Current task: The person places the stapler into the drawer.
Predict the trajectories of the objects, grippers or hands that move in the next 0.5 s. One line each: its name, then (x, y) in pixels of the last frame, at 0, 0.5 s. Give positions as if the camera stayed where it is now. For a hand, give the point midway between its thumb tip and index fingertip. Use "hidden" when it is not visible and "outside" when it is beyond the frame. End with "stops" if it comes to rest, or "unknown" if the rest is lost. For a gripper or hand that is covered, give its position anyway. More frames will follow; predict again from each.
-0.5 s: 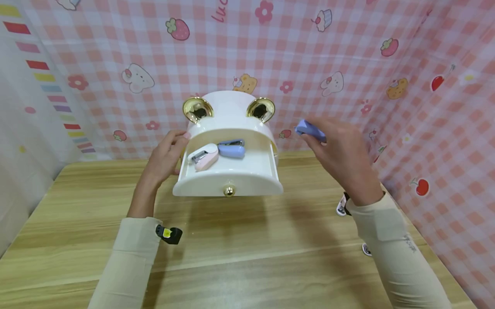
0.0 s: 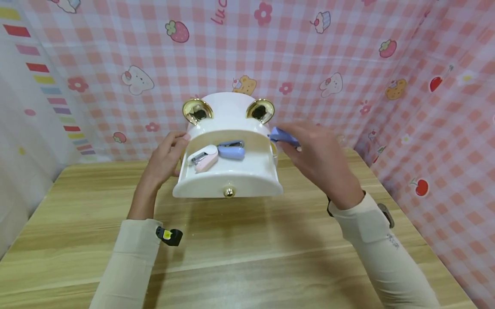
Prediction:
light blue mini stapler: (284, 137) (255, 149)
right hand: (274, 137) (249, 150)

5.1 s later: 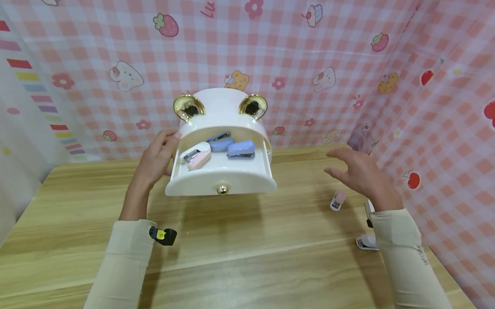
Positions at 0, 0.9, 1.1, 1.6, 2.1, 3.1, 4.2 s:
pink and white mini stapler: (338, 200) (338, 200) (338, 200) (337, 197) (335, 199) (331, 177) (315, 150)

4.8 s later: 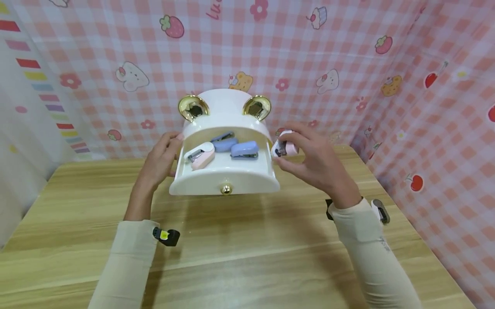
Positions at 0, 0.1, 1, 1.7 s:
pink and white mini stapler: hidden (279, 150) (260, 158) (249, 157)

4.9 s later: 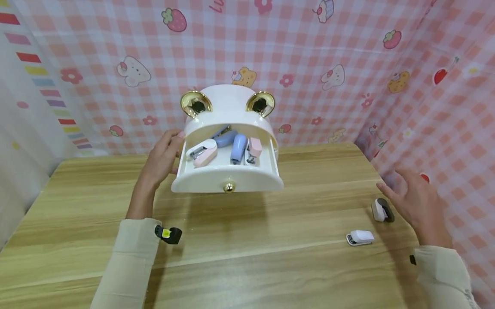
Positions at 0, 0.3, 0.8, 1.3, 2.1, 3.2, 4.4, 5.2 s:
gray and white mini stapler: (383, 210) (383, 210) (379, 209) (378, 205) (382, 203) (368, 170) (278, 157) (257, 155)
right hand: (379, 175) (373, 187) (366, 193) (363, 203) (370, 201) (353, 166) (269, 159) (250, 157)

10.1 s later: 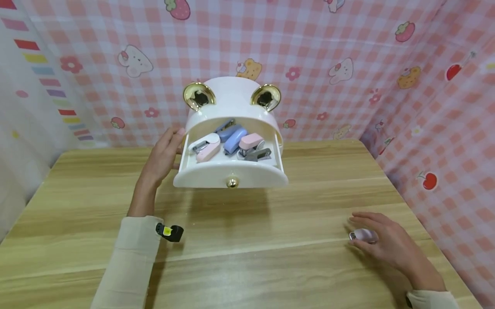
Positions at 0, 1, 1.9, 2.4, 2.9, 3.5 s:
pale lavender mini stapler: (363, 235) (360, 233) (362, 197) (354, 178) (338, 152) (283, 142)
right hand: (344, 229) (347, 230) (350, 196) (342, 177) (325, 154) (274, 145)

